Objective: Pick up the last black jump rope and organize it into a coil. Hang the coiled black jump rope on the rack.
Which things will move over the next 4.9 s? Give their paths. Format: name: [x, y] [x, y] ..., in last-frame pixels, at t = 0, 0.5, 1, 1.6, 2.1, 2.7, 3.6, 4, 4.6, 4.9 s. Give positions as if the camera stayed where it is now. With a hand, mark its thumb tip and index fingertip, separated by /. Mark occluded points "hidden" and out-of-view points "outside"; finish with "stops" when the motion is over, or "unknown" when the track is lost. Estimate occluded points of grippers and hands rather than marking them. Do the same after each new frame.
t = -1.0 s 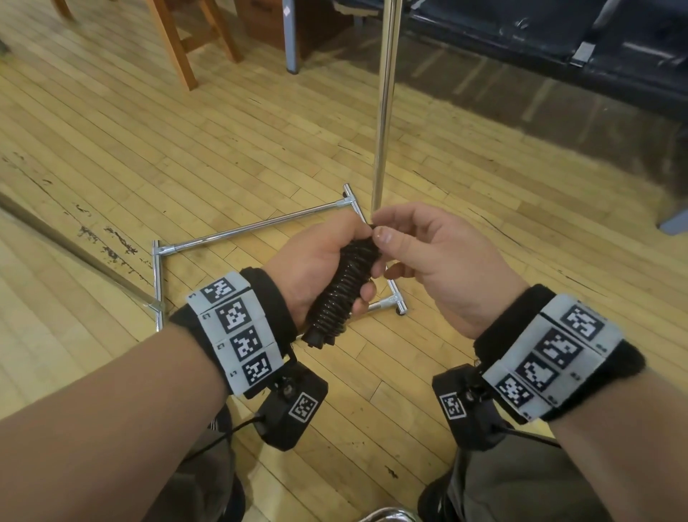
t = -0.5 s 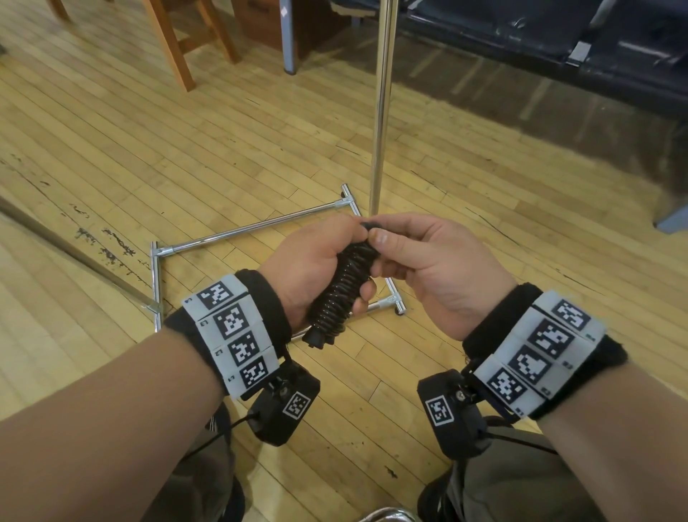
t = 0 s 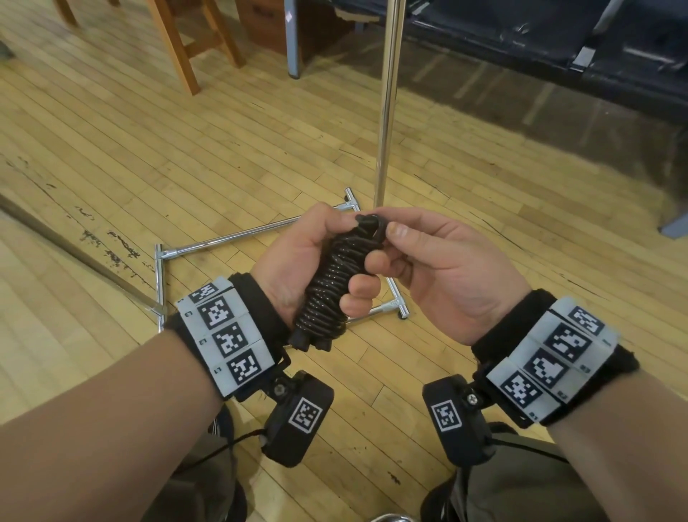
coiled black jump rope: [337, 282] [327, 289] [333, 274] [322, 273] [337, 271] [319, 254] [343, 266] [340, 258] [350, 225] outside
left hand: [365, 226]/[405, 234] [363, 243]/[387, 229] [350, 234]/[358, 233] [365, 238]/[349, 230] [364, 279]/[359, 266] [341, 258]/[336, 259] [376, 245]/[364, 271] [376, 282]/[354, 249] [336, 166]/[342, 138] unknown
right hand: [396, 233]/[374, 222] [373, 239]/[358, 222] [375, 232]/[374, 208] [387, 222]/[387, 203] [370, 225]/[370, 266] [347, 232]/[368, 279] [382, 216]/[370, 217] [367, 227]/[365, 233] [356, 147]/[348, 152] unknown

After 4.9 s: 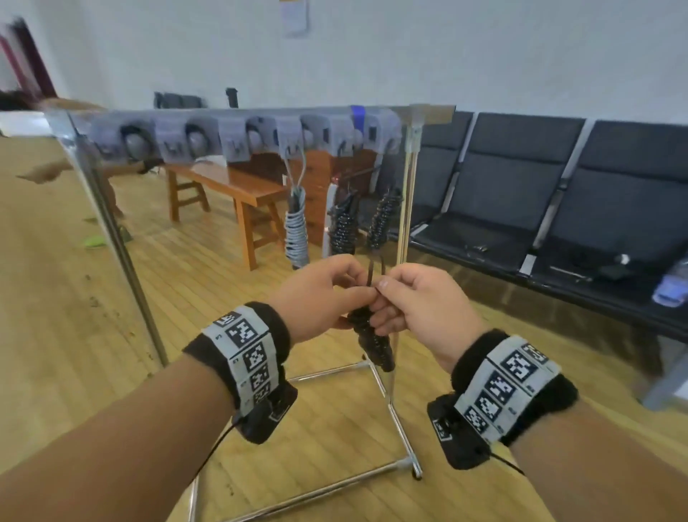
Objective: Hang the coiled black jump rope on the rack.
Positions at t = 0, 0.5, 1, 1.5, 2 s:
coiled black jump rope: [370, 334] [277, 251] [255, 215] [252, 225] [231, 215]
left hand: [373, 291]/[365, 292] [268, 185]/[264, 191] [215, 152]/[219, 157] [224, 171]/[226, 178] [223, 206]/[218, 205]
right hand: [382, 280]/[372, 293] [279, 177]/[277, 194] [246, 144]/[238, 157] [249, 168]/[245, 178] [267, 211]/[263, 218]

